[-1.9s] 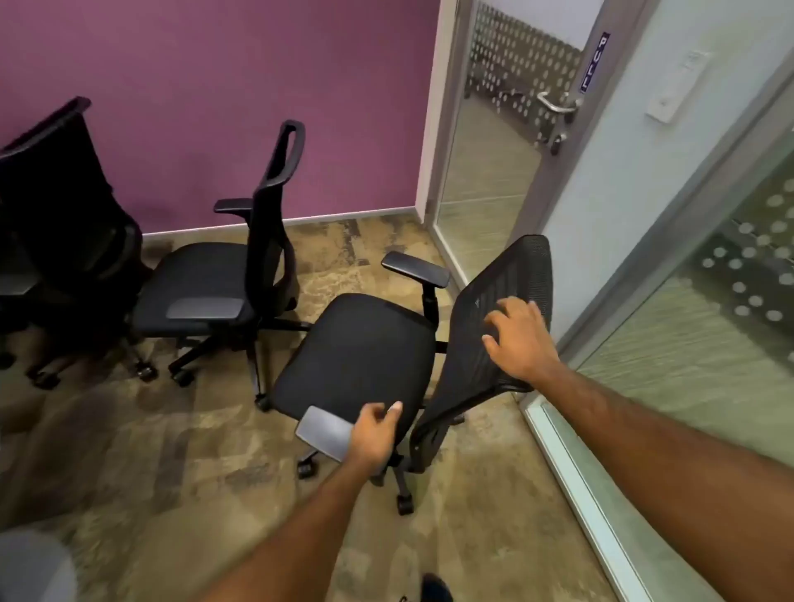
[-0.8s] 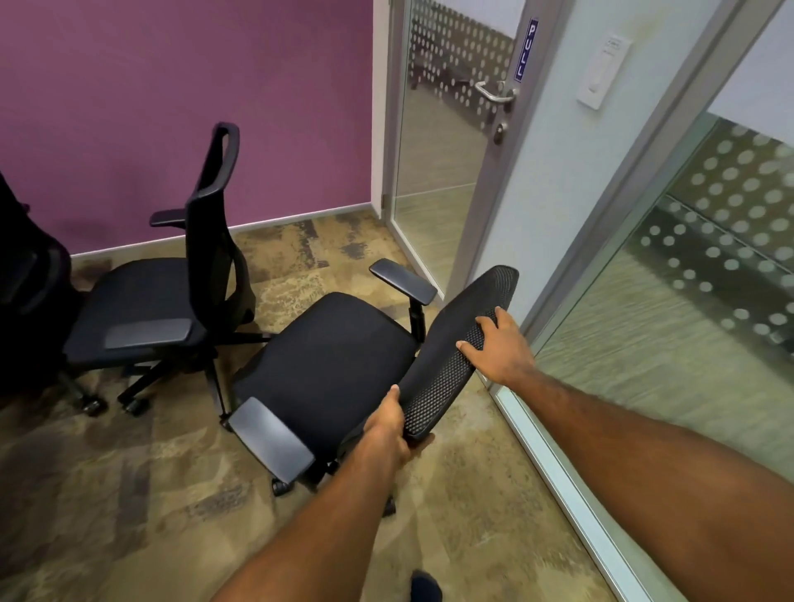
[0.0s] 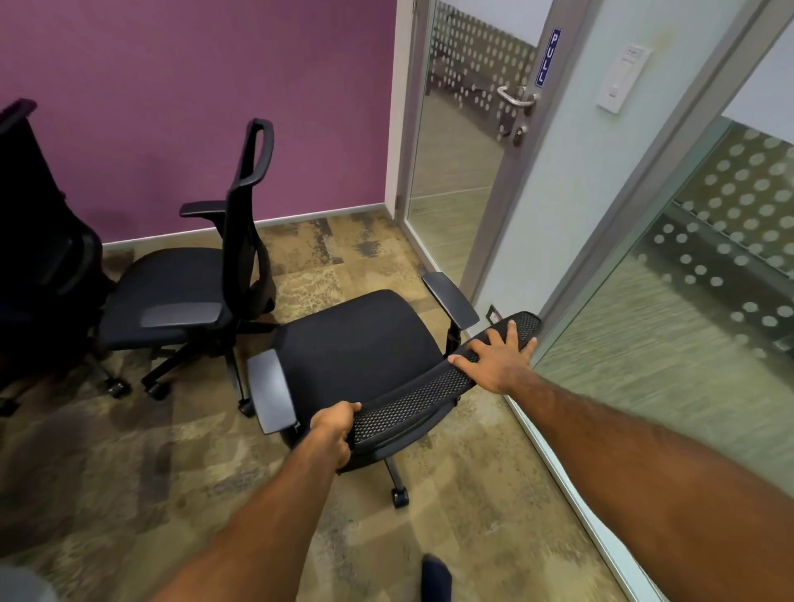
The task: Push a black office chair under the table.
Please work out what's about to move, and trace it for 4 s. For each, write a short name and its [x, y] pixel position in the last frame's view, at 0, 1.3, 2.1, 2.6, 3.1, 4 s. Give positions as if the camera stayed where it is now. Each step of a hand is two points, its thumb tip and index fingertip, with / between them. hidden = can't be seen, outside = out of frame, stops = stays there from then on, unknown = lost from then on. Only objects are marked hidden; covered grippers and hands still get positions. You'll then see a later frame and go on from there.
black mesh-back office chair: [378, 379] outside outside outside outside hidden
left hand: [361, 409]/[362, 415] outside outside outside unknown
right hand: [449, 356]/[465, 350] outside/[492, 558] outside outside outside unknown

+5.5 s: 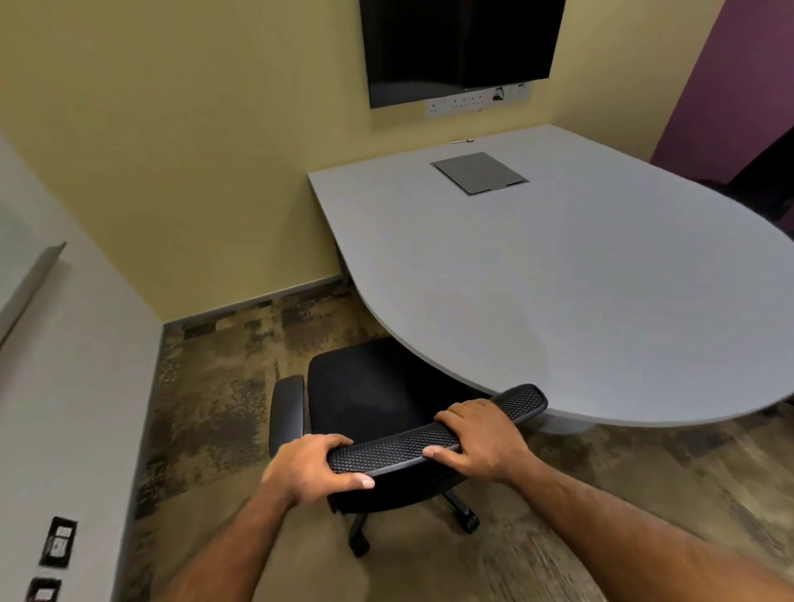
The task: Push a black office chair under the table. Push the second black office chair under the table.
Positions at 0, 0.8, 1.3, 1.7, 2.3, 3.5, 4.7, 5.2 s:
black mesh-back office chair: [391, 434] [291, 326] [255, 278] [259, 253] [262, 223] [261, 183] [271, 195] [280, 206]
left hand: [375, 477]/[355, 433] [252, 350]/[261, 339] [223, 292]/[236, 282] [222, 260]/[196, 246] [232, 218]/[223, 206] [279, 191]/[283, 197] [284, 192]/[290, 200] [337, 238]/[345, 239]
right hand: [424, 444]/[439, 422] [312, 352]/[338, 335] [289, 301]/[308, 289] [266, 265]/[294, 264] [254, 232]/[284, 238] [258, 194]/[282, 204] [305, 227]/[319, 230] [365, 283]/[389, 282]

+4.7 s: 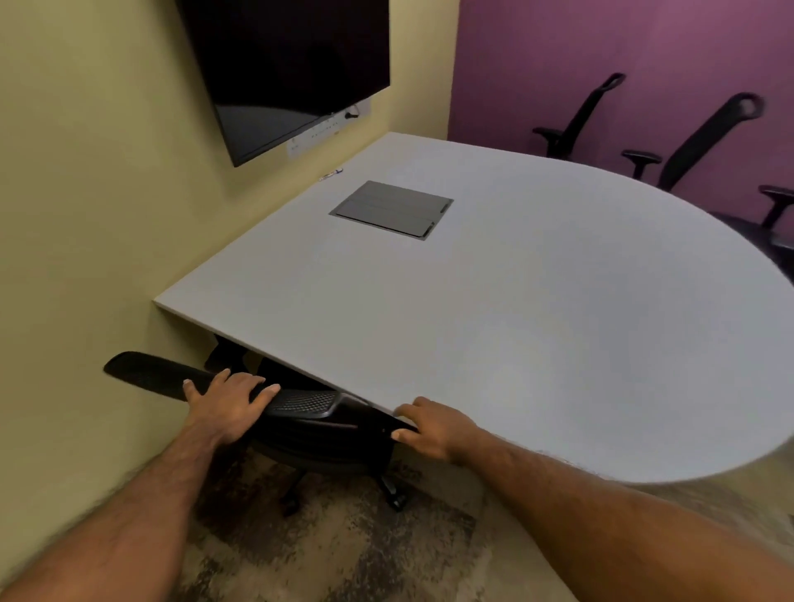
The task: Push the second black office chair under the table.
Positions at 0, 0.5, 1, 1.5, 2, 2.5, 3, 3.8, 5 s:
black mesh-back office chair: [298, 416] [299, 390] stops
black office chair with loop top: [767, 230] [767, 230] [767, 230] [767, 230] [767, 230] [767, 230] [767, 230] [767, 230] outside
left hand: [276, 383]/[264, 382] [491, 419]/[461, 402] [743, 470]/[705, 447] outside/[792, 412] outside outside outside outside outside
right hand: [394, 429]/[396, 411] [608, 467]/[607, 434] outside outside outside outside outside outside outside

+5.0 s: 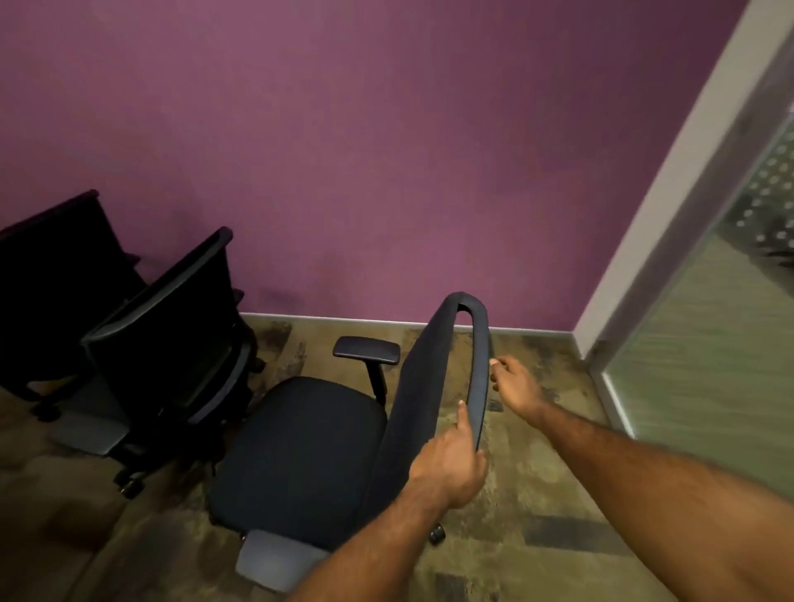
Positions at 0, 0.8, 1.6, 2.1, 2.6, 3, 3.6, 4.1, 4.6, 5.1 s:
black office chair with loop top: [366, 447] [350, 441] [363, 513] [352, 568] outside outside outside outside hidden hidden
left hand: [478, 447]/[458, 395] [480, 439]/[451, 408] outside outside outside outside unknown
right hand: [490, 360]/[491, 366] [460, 353]/[455, 360] [536, 505]/[520, 477] [559, 566]/[528, 527] outside outside unknown

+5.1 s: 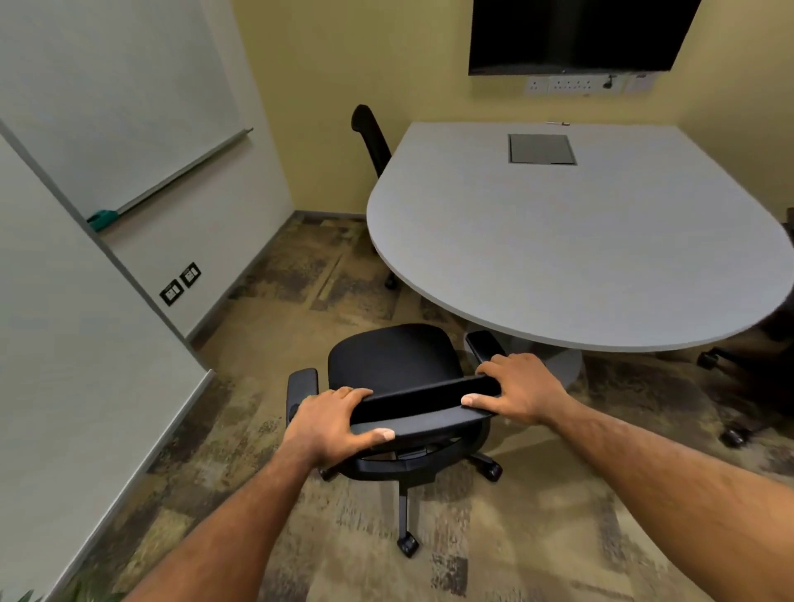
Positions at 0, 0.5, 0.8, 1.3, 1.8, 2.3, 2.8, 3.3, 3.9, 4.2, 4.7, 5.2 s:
black office chair with loop top: [403, 403] [330, 337] [315, 304] [308, 259] [287, 234] [284, 215] [299, 194] [301, 183] [304, 176] [304, 174] [301, 179] [299, 179]
left hand: [393, 429]/[372, 386] [318, 361]/[318, 327] [294, 318]/[303, 292] [277, 266]/[292, 251] [258, 232]/[284, 222] [258, 206]/[289, 203] [282, 187]/[304, 180] [290, 172]/[313, 167] [302, 161]/[320, 150] [298, 159]/[319, 149] [294, 166]/[316, 154] [283, 158]/[317, 159]
right hand: [463, 395]/[479, 379] [384, 336]/[409, 328] [357, 304]/[383, 300] [326, 264]/[361, 263] [289, 237]/[331, 241] [279, 218]/[319, 224] [288, 189]/[326, 202] [289, 179]/[320, 195] [290, 171]/[321, 185] [293, 175]/[322, 187] [292, 182]/[318, 195] [294, 189]/[318, 202]

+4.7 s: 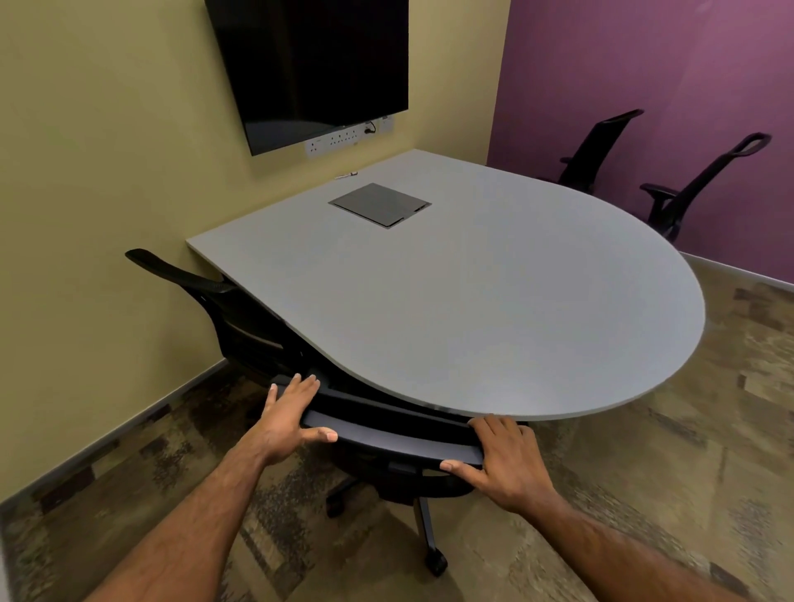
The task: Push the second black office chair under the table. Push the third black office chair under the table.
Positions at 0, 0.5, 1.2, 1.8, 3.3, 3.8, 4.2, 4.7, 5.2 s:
black office chair with loop top: [395, 437] [408, 441] [377, 425] [392, 440] hidden hidden hidden hidden hidden
left hand: [338, 430]/[317, 375] [353, 439]/[339, 382] [307, 411]/[302, 360] [309, 418]/[321, 368] [715, 341]/[691, 340] [785, 304]/[764, 308] outside/[791, 283] [764, 230]/[758, 234] [772, 156]/[760, 143]
right hand: [445, 458]/[468, 431] [464, 465]/[487, 440] [411, 453]/[442, 430] [437, 462]/[456, 426] outside outside outside outside outside

